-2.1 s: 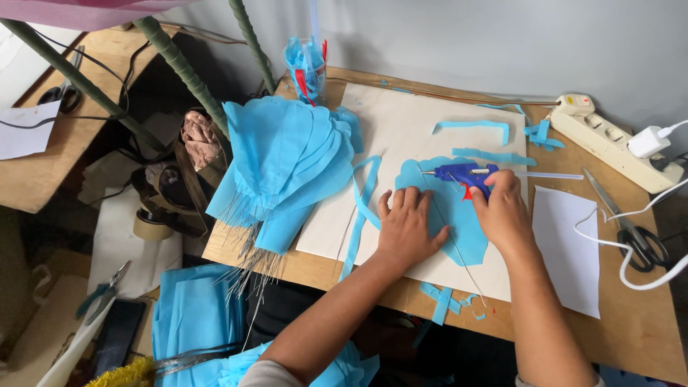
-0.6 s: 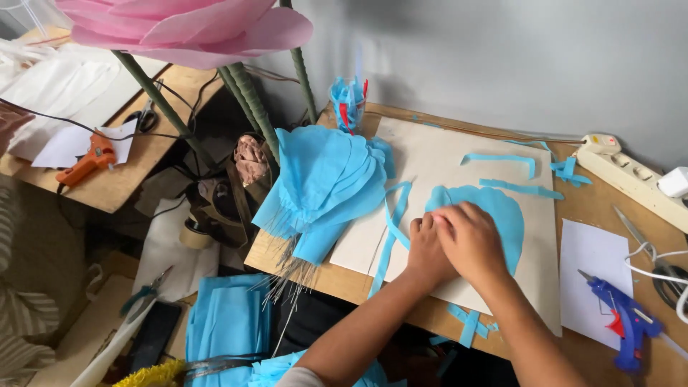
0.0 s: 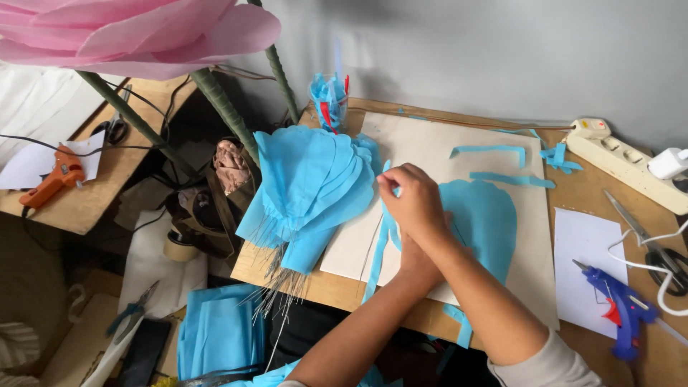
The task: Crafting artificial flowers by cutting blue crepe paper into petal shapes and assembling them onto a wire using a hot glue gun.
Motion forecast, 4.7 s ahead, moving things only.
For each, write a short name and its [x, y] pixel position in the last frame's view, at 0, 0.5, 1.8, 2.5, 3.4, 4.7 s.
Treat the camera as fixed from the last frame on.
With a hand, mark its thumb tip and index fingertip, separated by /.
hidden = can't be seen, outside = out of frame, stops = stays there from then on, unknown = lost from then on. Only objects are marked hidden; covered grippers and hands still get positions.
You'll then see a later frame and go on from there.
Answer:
long blue crepe paper strip: [390, 220] [534, 369] [469, 254] stops
right hand: [385, 179]/[387, 182] outside/[648, 370] [445, 200]/[441, 190] [450, 193]/[444, 187] [454, 198]/[436, 190] [465, 203]/[443, 194]

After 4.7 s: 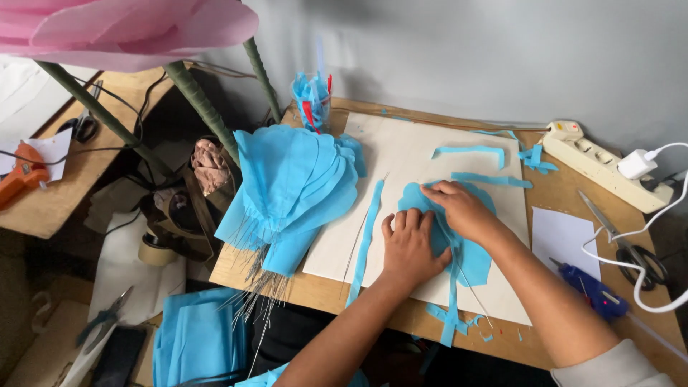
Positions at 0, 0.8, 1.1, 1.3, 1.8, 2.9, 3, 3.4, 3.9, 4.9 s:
long blue crepe paper strip: [455, 258] [454, 262] [453, 261] [454, 261] [454, 261] [454, 271] [457, 275] [444, 239] [454, 252] [451, 253]
left hand: [452, 251]/[429, 216] [451, 251]/[428, 218] [450, 250]/[428, 216] [450, 252]/[428, 216] [451, 252]/[428, 217] [436, 235]/[433, 219] [428, 222]/[430, 210] [429, 214]/[427, 195] [427, 218]/[424, 194] [434, 224]/[424, 194]
right hand: [448, 203]/[426, 195] [443, 208]/[420, 194] [443, 204]/[420, 192] [442, 202]/[423, 193] [449, 204]/[424, 193] [482, 290]/[481, 282] [464, 273]/[471, 264] [450, 247]/[452, 235] [482, 281]/[465, 270] [470, 294]/[461, 275]

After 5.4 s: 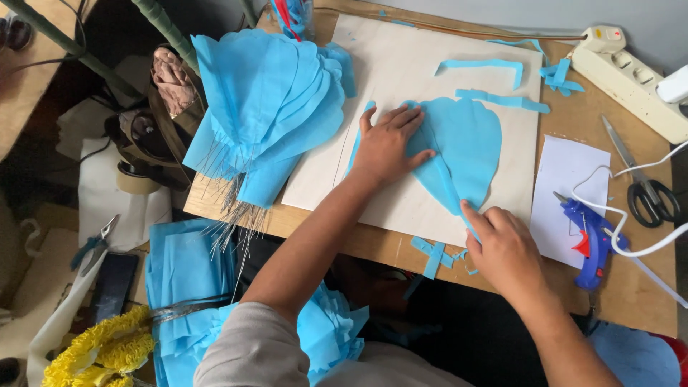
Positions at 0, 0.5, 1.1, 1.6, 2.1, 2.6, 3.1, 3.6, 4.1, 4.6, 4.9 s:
blue hot glue gun: [595, 230] [595, 230] [595, 230] [595, 230] [595, 230] [595, 230] [595, 230] [595, 230] [593, 230] [617, 246] [571, 249]
long blue crepe paper strip: [448, 183] [449, 181] [448, 183] [445, 184] [444, 184] [444, 184] [461, 137] [401, 90] stops
left hand: [431, 153]/[422, 115] [432, 155]/[422, 116] [433, 155]/[422, 116] [434, 155]/[418, 107] [423, 147]/[414, 91] [426, 149]/[422, 102] [427, 183]/[418, 157] [428, 183]/[429, 149] [436, 181]/[427, 137] [446, 185]/[427, 136] [447, 189]/[428, 135]
right hand: [471, 231]/[462, 207] [474, 229]/[468, 198] [475, 233]/[461, 212] [479, 238]/[462, 215] [477, 238]/[463, 214] [478, 240]/[464, 218] [510, 161]/[504, 138] [429, 205]/[416, 181] [580, 252]/[605, 257] [615, 272]/[619, 258] [564, 280]/[555, 259]

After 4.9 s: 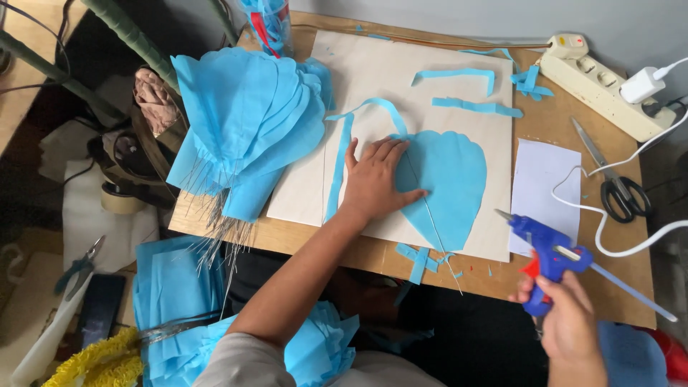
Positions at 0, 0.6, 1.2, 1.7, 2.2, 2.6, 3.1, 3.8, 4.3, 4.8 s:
blue hot glue gun: [549, 247] [457, 158] [445, 161] [450, 165] [446, 165] [449, 163] [448, 171] [452, 182] [458, 185] [459, 191]
right hand: [542, 277]/[534, 257] [452, 172]/[458, 174] [440, 172]/[453, 178] [446, 176]/[458, 181] [440, 175]/[454, 182] [442, 174]/[457, 181] [442, 183]/[457, 190] [447, 193]/[460, 199] [451, 196]/[464, 199] [452, 205]/[466, 206]

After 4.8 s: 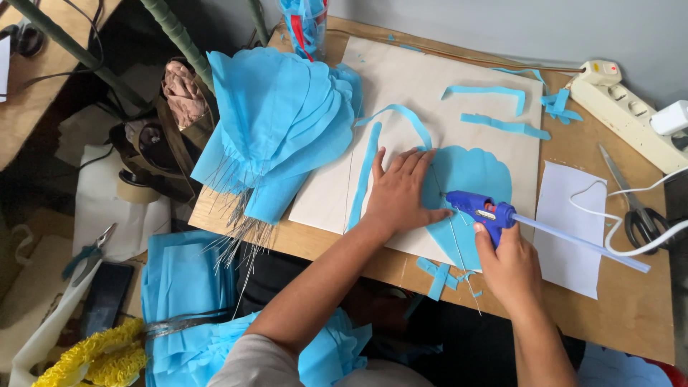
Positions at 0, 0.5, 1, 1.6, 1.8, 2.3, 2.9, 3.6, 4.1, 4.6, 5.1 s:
blue hot glue gun: [487, 211] [491, 215] [492, 217] [489, 221] [493, 218] [490, 222] [492, 225] [505, 232] [608, 256] [599, 254] [599, 254]
long blue crepe paper strip: [403, 109] [403, 109] [403, 109] [403, 109] [403, 109] [403, 109] [403, 109] [403, 109] [403, 109] [403, 109] [433, 122]
right hand: [481, 224]/[493, 227] [486, 227]/[496, 231] [490, 231]/[498, 236] [485, 235]/[495, 236] [488, 235]/[500, 238] [488, 238]/[502, 240] [488, 240]/[501, 243] [499, 252]/[507, 237] [607, 274]/[621, 285] [504, 216]/[504, 215] [433, 153]/[442, 148]

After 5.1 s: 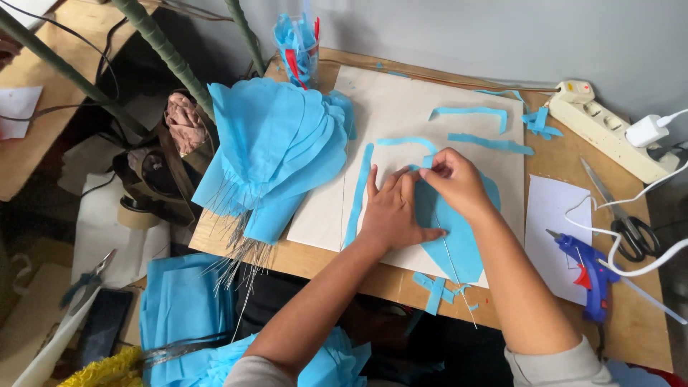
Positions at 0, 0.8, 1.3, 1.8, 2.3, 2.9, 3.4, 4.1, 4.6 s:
long blue crepe paper strip: [423, 143] [447, 230] [444, 234] [443, 232] [428, 235] [426, 227] [431, 227] [445, 235] [447, 236]
left hand: [444, 231]/[417, 182] [444, 232]/[421, 181] [447, 231]/[422, 180] [444, 231]/[422, 178] [431, 227]/[420, 178] [435, 230]/[420, 179] [438, 240]/[422, 178] [436, 210]/[420, 181] [424, 171]/[412, 160]
right hand: [424, 172]/[431, 167] [467, 238]/[446, 236] [466, 236]/[447, 235] [461, 236]/[447, 233] [423, 216]/[428, 190] [431, 223]/[435, 217] [445, 244]/[443, 237] [449, 255]/[441, 234] [451, 255]/[442, 234]

